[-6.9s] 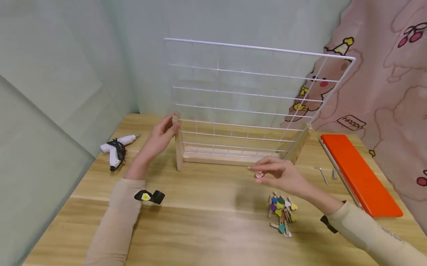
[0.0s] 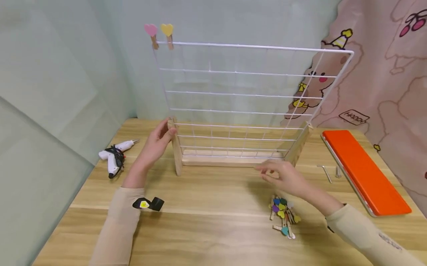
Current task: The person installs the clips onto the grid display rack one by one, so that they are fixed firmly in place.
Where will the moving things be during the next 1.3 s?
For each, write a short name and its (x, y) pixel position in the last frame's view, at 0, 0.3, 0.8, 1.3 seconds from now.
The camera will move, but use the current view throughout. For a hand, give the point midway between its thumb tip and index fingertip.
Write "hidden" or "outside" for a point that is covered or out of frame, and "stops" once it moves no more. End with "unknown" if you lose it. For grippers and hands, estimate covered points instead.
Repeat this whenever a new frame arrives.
dark green heart clip: (283, 202) (279, 195) (274, 184) (268, 172)
right hand: (251, 172) (271, 194) (271, 199) (263, 174)

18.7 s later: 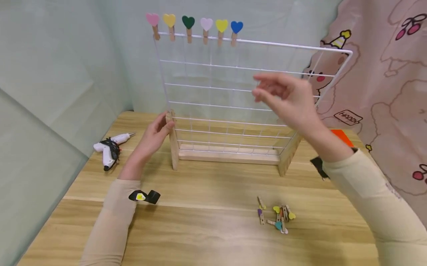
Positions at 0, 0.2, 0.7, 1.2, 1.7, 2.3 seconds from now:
purple heart clip: (261, 215) (261, 215) (260, 214) (258, 213) (254, 199) (254, 85)
right hand: (247, 86) (239, 149) (251, 215) (247, 217) (243, 200) (250, 87)

